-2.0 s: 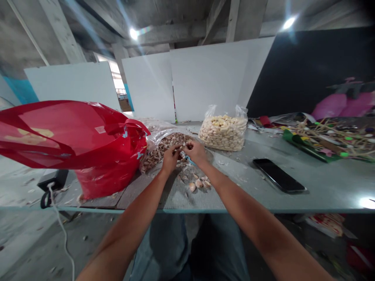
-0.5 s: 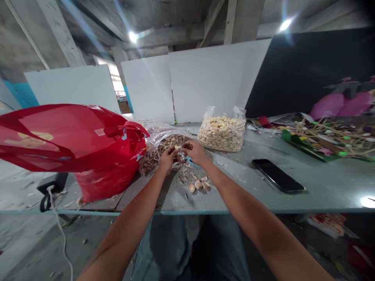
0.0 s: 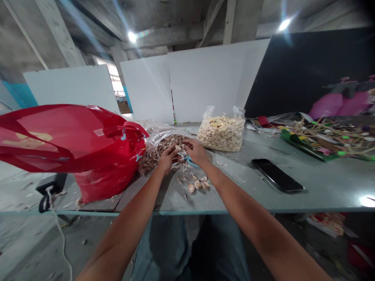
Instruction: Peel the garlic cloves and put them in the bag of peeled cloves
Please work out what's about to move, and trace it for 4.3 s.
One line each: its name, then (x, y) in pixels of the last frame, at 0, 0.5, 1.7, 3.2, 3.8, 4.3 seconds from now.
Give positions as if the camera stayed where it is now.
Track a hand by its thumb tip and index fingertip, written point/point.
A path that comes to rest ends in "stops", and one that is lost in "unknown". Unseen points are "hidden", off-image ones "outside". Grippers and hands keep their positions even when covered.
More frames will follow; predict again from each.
plump garlic clove: (197, 184) (197, 184) (197, 184) hidden (178, 150) (179, 151)
left hand: (180, 150)/(179, 144) (181, 151)/(181, 148) (176, 148)/(177, 151) (181, 150)/(183, 154) stops
right hand: (185, 146)/(181, 143) (181, 150)/(180, 150) (190, 133)/(190, 134) (188, 162)/(181, 153) (182, 151)/(179, 150) (182, 153)/(180, 154)

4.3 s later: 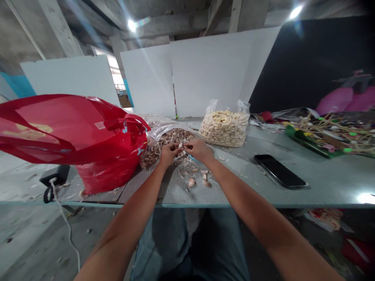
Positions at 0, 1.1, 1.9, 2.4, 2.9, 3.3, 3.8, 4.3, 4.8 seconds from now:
plump garlic clove: (180, 145) (182, 146) (181, 144) (176, 140) (173, 141) (171, 141) stops
blue-handled scissors: (192, 157) (192, 157) (192, 157) (192, 154) (193, 146) (191, 146) (191, 148) stops
left hand: (185, 148)/(182, 147) (186, 146)/(184, 151) (184, 146)/(183, 140) (179, 142)/(177, 139) (176, 141)/(177, 140) (174, 140)/(173, 140) stops
right hand: (184, 147)/(181, 148) (189, 144)/(187, 143) (184, 146)/(184, 143) (193, 152)/(191, 149) (195, 149)/(194, 140) (187, 150)/(187, 138) (188, 151)/(184, 143) stops

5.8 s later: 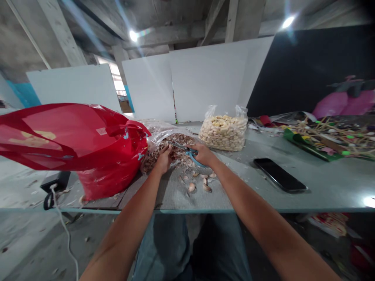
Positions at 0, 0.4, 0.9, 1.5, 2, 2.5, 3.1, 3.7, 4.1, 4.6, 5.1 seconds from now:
plump garlic clove: (172, 147) (175, 147) (181, 150) (183, 152) (180, 147) stops
left hand: (173, 146)/(175, 145) (178, 147)/(177, 142) (185, 152)/(184, 145) (187, 154)/(186, 152) (182, 150)/(182, 145) (183, 151)/(181, 148) (185, 152)/(184, 151) (184, 151)/(183, 150) (184, 152)/(184, 152) (185, 153)/(185, 153) (183, 152)/(181, 148)
right hand: (190, 154)/(185, 145) (192, 152)/(189, 150) (186, 151)/(184, 151) (192, 146)/(190, 144) (182, 151)/(179, 146) (184, 150)/(182, 151) (188, 149)/(185, 148) (186, 152)/(182, 151) (186, 152)/(184, 152) (187, 150)/(186, 150) (194, 144)/(192, 143)

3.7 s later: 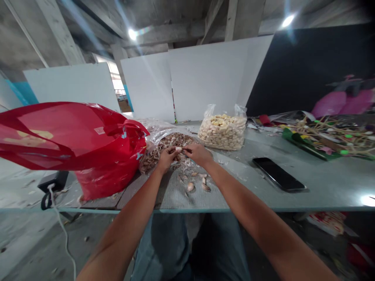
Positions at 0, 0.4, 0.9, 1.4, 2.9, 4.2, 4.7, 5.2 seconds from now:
left hand: (182, 151)/(182, 150) (183, 152)/(183, 151) (184, 153)/(184, 152) (182, 151)/(180, 147) (183, 152)/(180, 147) (178, 150)/(182, 144) stops
right hand: (185, 151)/(181, 150) (185, 151)/(183, 152) (186, 149)/(184, 149) (193, 144)/(191, 142) (185, 151)/(183, 150) (193, 145)/(191, 143) (181, 149)/(180, 144) (183, 149)/(180, 147)

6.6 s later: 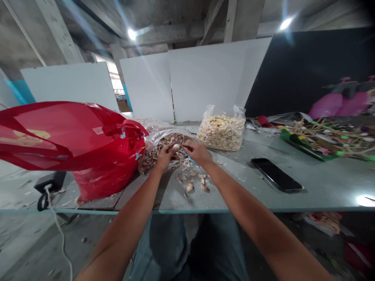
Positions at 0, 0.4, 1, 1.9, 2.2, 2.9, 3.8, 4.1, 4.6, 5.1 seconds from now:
left hand: (178, 149)/(177, 144) (180, 150)/(179, 148) (183, 153)/(180, 147) (183, 152)/(182, 151) (182, 151)/(182, 149) (181, 153)/(181, 148) (180, 149)/(179, 146) (182, 149)/(180, 149) (178, 148)/(174, 144) (181, 152)/(180, 147)
right hand: (184, 148)/(181, 146) (183, 150)/(179, 149) (184, 149)/(180, 146) (184, 151)/(182, 150) (183, 150)/(183, 149) (184, 151)/(182, 152) (185, 150)/(181, 149) (186, 149)/(183, 148) (196, 142)/(194, 143) (182, 149)/(180, 149)

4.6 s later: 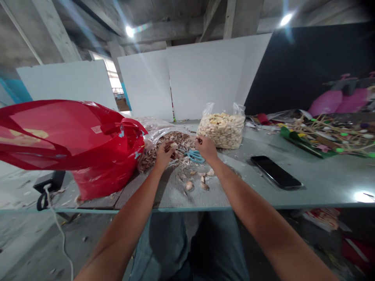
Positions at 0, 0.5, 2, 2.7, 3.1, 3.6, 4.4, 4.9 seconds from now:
plump garlic clove: (174, 145) (178, 148) (176, 146) (179, 146) (179, 147) (190, 138) (181, 140) (180, 148)
left hand: (177, 146)/(174, 143) (181, 151)/(179, 146) (178, 147)/(176, 149) (183, 151)/(180, 143) (181, 152)/(180, 144) (179, 148)/(177, 142) (173, 143)/(181, 145) (177, 147)/(181, 149)
right hand: (196, 140)/(194, 141) (182, 147)/(179, 147) (181, 150)/(179, 141) (180, 144)/(178, 151) (185, 143)/(185, 144) (187, 140)/(186, 140) (180, 143)/(178, 138) (178, 152)/(177, 144)

